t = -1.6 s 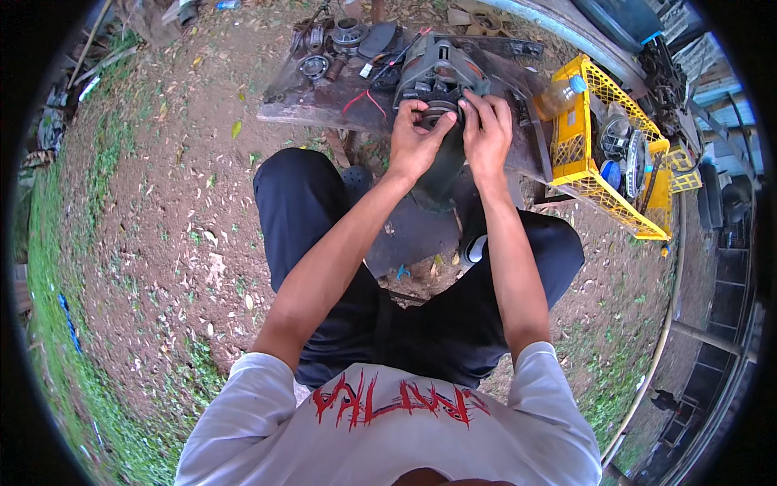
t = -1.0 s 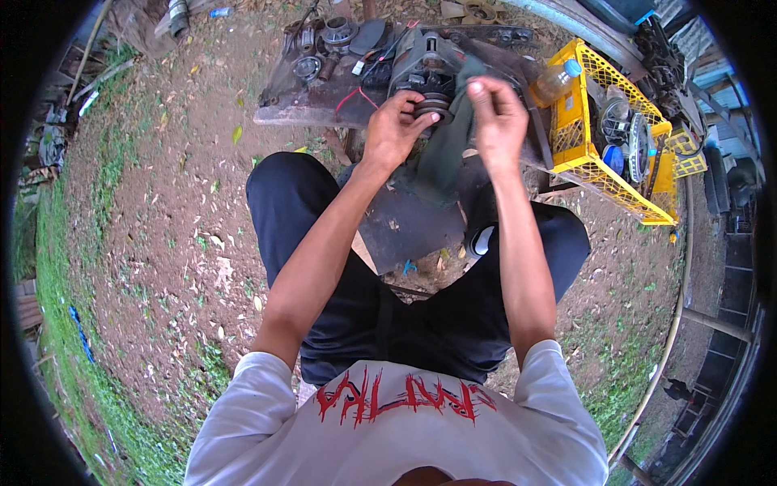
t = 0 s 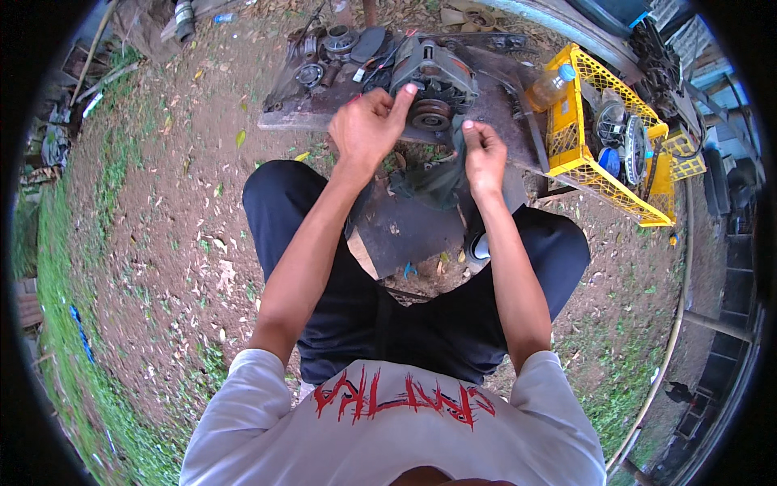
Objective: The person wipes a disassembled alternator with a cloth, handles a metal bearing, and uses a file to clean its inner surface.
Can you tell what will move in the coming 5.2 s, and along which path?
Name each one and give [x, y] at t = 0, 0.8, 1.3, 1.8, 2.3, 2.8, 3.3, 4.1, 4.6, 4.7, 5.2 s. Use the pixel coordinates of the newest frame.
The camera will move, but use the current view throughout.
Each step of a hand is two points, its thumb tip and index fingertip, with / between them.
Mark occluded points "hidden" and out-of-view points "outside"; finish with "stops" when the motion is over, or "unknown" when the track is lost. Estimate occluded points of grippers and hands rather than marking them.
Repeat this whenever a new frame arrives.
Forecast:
silver metal alternator: [433, 79] [428, 81] [427, 84] [436, 106] [406, 107] [379, 107] [364, 104] [365, 119] [373, 128] [375, 130] [366, 150]
dark green cloth: [437, 174] [433, 183] [426, 166] [450, 172] [443, 161] [444, 179] [484, 126] [388, 90] [393, 93] [395, 94] [415, 116]
left hand: [409, 95]/[392, 110] [511, 58]/[471, 50] [486, 45]/[462, 48] [385, 26]/[401, 52] [294, 58]/[326, 69] [278, 70]/[309, 79] [272, 79]/[300, 83] [273, 88]/[306, 87] [302, 92]/[298, 99] [308, 92]/[303, 98] [308, 122]/[296, 119]
right hand: [468, 121]/[461, 126] [426, 136]/[423, 159] [418, 125]/[409, 137] [440, 156]/[450, 145] [412, 147]/[431, 127] [475, 139]/[463, 150] [510, 84]/[504, 54] [409, 72]/[395, 65] [419, 80]/[409, 81] [422, 82]/[410, 83] [441, 87]/[435, 96]

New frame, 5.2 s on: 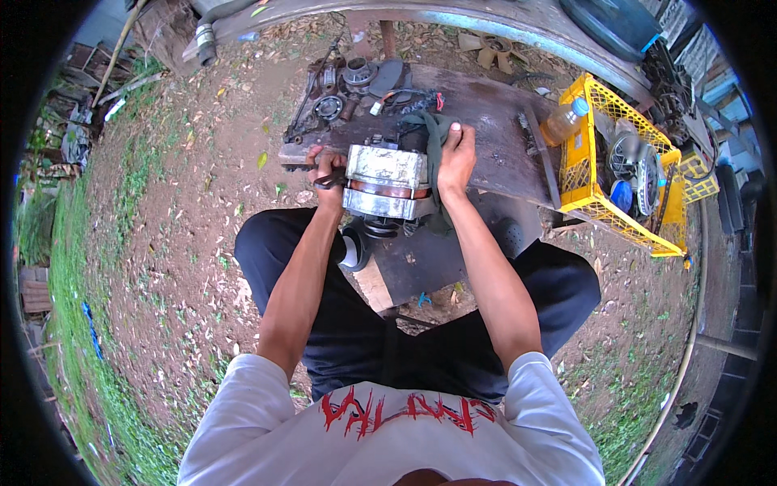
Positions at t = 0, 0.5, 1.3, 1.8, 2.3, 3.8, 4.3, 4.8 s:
silver metal alternator: [386, 182] [410, 202] [416, 244] [414, 231] [410, 228] [400, 243] [404, 245] [407, 244]
dark green cloth: [435, 152] [450, 164] [448, 243] [443, 246] [450, 247] [435, 180] [480, 177] [442, 162]
left hand: [330, 152]/[318, 147] [362, 145]/[349, 138] [431, 247]/[410, 238] [449, 243]/[432, 234] [439, 234]/[419, 237] [440, 241]/[432, 233] [430, 237]/[418, 239] [430, 239]/[421, 243]
right hand: [460, 124]/[455, 131] [478, 181]/[454, 172] [487, 240]/[473, 239] [444, 276]/[467, 257] [479, 262]/[485, 265] [442, 135]/[440, 109] [490, 150]/[486, 127] [451, 154]/[454, 128]

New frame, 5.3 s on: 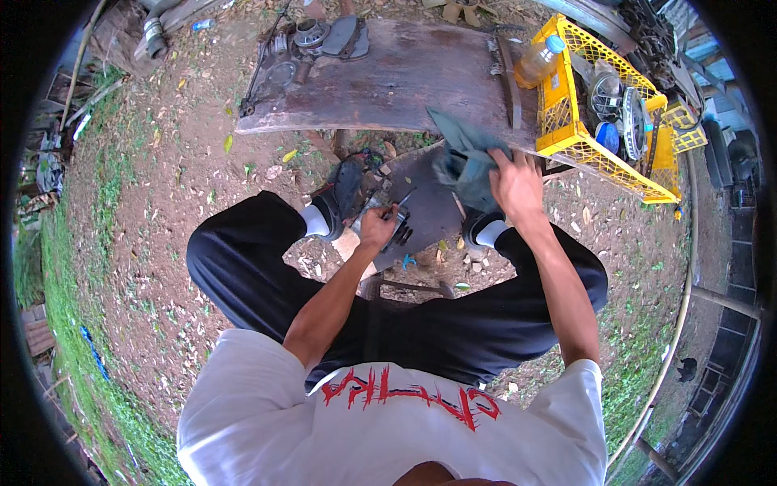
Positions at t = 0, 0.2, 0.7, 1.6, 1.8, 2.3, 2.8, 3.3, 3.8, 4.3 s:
silver metal alternator: [384, 224] [385, 237] [409, 122] [387, 81] [374, 87] [377, 87] [401, 83] [395, 97] [396, 93] [408, 96]
dark green cloth: [467, 160] [498, 219] [429, 212] [481, 120] [440, 106] [429, 112] [478, 116] [413, 84] [406, 100] [430, 84]
left hand: [398, 207]/[392, 213] [396, 212]/[388, 222] [410, 58]/[402, 88] [302, 52]/[292, 86] [282, 68]/[289, 92] [296, 74]/[304, 89] [338, 38]/[341, 49] [348, 32]/[333, 53] [349, 45]/[342, 53] [355, 58]/[349, 63]
right hand: [496, 175]/[495, 153] [504, 217]/[504, 203] [453, 181]/[452, 164] [519, 100]/[512, 76] [472, 69]/[464, 58] [416, 99]/[435, 80] [494, 87]/[506, 69] [390, 50]/[392, 43] [413, 71]/[389, 58] [453, 104]/[433, 81]

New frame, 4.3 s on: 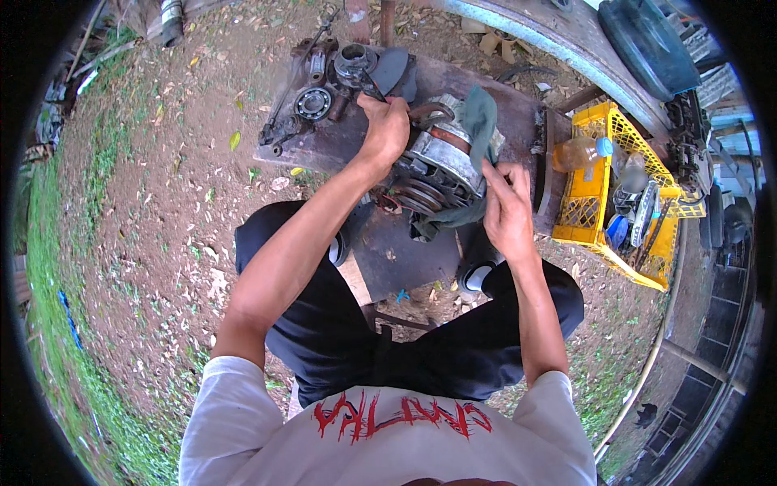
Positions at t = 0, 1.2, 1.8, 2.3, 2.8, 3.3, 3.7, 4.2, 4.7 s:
dark green cloth: [476, 164] [587, 184] [479, 140] [513, 224] [504, 151] [491, 162] [472, 200] [479, 169] [476, 157]
left hand: [397, 103]/[386, 102] [426, 77]/[420, 64] [451, 82]/[416, 73] [448, 79]/[414, 70] [458, 92]/[412, 67] [455, 81]/[415, 66] [451, 78]/[424, 67] [416, 57]/[428, 71] [436, 85]/[429, 75]
right hand: [492, 190]/[480, 164] [638, 194]/[631, 149] [491, 154]/[499, 130] [576, 169]/[587, 157] [463, 129]/[473, 102] [459, 159]/[461, 130] [468, 207]/[472, 188] [435, 175]/[450, 141] [431, 166]/[432, 133]

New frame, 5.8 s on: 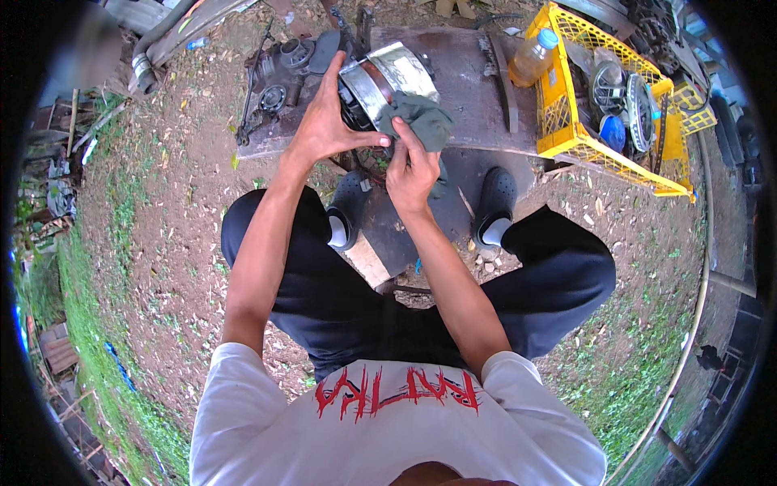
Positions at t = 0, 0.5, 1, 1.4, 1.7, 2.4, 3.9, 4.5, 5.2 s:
silver metal alternator: [386, 87] [385, 92] [396, 87] [403, 94] [393, 96] [385, 93] [381, 97] [385, 92] [390, 96]
dark green cloth: [419, 124] [434, 174] [454, 150] [450, 159] [444, 177] [439, 151] [406, 139] [414, 139] [408, 55]
left hand: [386, 142]/[337, 53] [388, 143]/[329, 91] [386, 118]/[338, 96] [361, 76]/[352, 96] [353, 71]/[345, 100] [397, 144]/[350, 62] [393, 142]/[343, 59] [389, 144]/[346, 61] [404, 146]/[364, 68]
right hand: [400, 141]/[399, 125] [463, 108]/[460, 101] [444, 76]/[432, 87] [463, 80]/[449, 105] [435, 86]/[440, 107] [475, 69]/[465, 85] [390, 92]/[381, 58] [451, 147]/[443, 134] [430, 100]/[437, 77]

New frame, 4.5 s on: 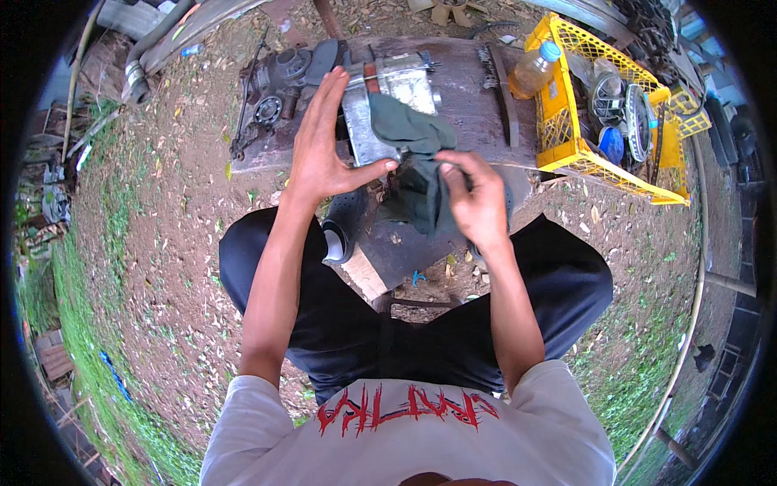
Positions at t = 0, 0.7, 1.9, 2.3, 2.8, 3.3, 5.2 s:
silver metal alternator: [386, 107] [391, 111] [380, 91] [393, 90] [404, 76] [401, 78] [402, 86]
dark green cloth: [415, 156] [410, 68] [434, 154] [438, 170] [454, 129] [480, 68] [447, 96]
left hand: [389, 161]/[345, 73] [405, 162]/[364, 82] [392, 134]/[323, 88] [390, 135]/[339, 97] [413, 120]/[351, 56] [415, 119]/[349, 55] [413, 127]/[355, 57]
right hand: [452, 164]/[445, 150] [432, 116]/[438, 90] [438, 104]/[437, 100] [427, 102]/[439, 91] [436, 108]/[439, 111] [483, 19]/[477, 26] [437, 115]/[445, 120]

